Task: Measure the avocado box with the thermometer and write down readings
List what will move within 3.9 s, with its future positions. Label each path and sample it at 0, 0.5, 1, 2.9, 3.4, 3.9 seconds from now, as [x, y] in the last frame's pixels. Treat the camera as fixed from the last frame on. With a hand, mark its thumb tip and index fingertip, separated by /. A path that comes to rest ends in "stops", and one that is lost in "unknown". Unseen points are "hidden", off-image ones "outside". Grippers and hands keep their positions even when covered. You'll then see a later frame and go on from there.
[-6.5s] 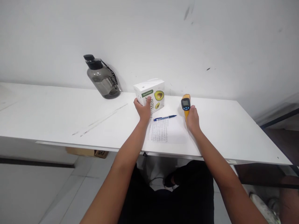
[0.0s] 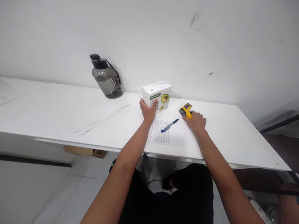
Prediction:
white avocado box: [157, 96] [161, 99] [164, 100] [159, 98] stops
yellow infrared thermometer: [187, 113] [184, 108] [175, 113] [185, 109] stops
left hand: [157, 100]/[146, 98] [156, 99]/[150, 98] [158, 100]/[153, 99] [156, 100]/[147, 97] stops
right hand: [183, 116]/[190, 113] [180, 115]/[184, 108] [175, 121]/[175, 113] [179, 114]/[183, 112] [179, 114]/[184, 110] [184, 115]/[187, 110]

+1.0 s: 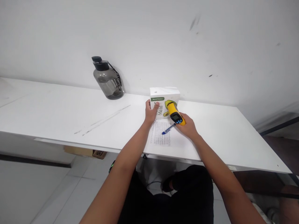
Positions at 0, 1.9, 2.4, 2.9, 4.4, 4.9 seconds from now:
yellow infrared thermometer: [175, 114] [185, 110] [184, 110] [185, 111] [187, 114] [187, 114]
blue pen: [169, 129] [169, 129] [169, 129] [169, 129] [182, 124] [183, 126]
right hand: [175, 122]/[175, 114] [179, 116]/[183, 113] [179, 116]/[184, 111] [184, 116]/[187, 111] [172, 121]/[173, 124] [170, 122]/[171, 128]

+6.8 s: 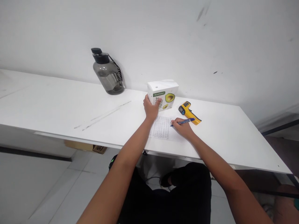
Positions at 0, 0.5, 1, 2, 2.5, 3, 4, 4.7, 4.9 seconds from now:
yellow infrared thermometer: [189, 112] [189, 112] [189, 112] [189, 112] [186, 111] [186, 107] [180, 112] stops
blue pen: [183, 122] [183, 122] [184, 123] [170, 127] stops
right hand: [171, 121]/[175, 127] [172, 121]/[176, 126] [172, 120]/[177, 127] [177, 119]/[173, 113] [182, 113]/[189, 110] [186, 110]/[189, 108] [186, 120]/[180, 111] stops

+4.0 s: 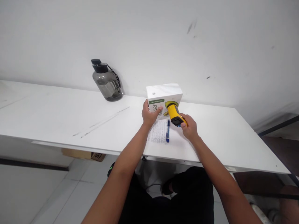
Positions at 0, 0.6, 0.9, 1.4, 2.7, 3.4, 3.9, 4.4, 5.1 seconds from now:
white avocado box: [164, 100] [164, 101] [164, 100] [162, 100] [158, 100] stops
yellow infrared thermometer: [176, 116] [176, 116] [176, 116] [178, 113] [188, 111] [187, 110] [178, 114] [178, 115] [182, 117]
blue pen: [168, 131] [168, 131] [168, 131] [168, 131] [168, 131] [168, 131] [168, 131] [168, 131] [168, 115]
right hand: [182, 123]/[177, 115] [182, 123]/[177, 116] [182, 122]/[177, 116] [184, 121]/[179, 114] [196, 112]/[186, 113] [195, 112]/[186, 113] [183, 115]/[183, 115] [180, 118]/[178, 114] [175, 120]/[174, 119]

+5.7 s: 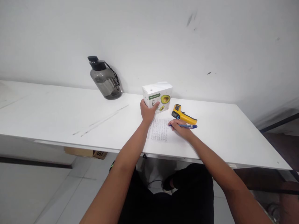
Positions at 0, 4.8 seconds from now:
blue pen: [184, 126] [164, 124]
right hand: [170, 121]/[169, 126] [182, 114]/[182, 112]

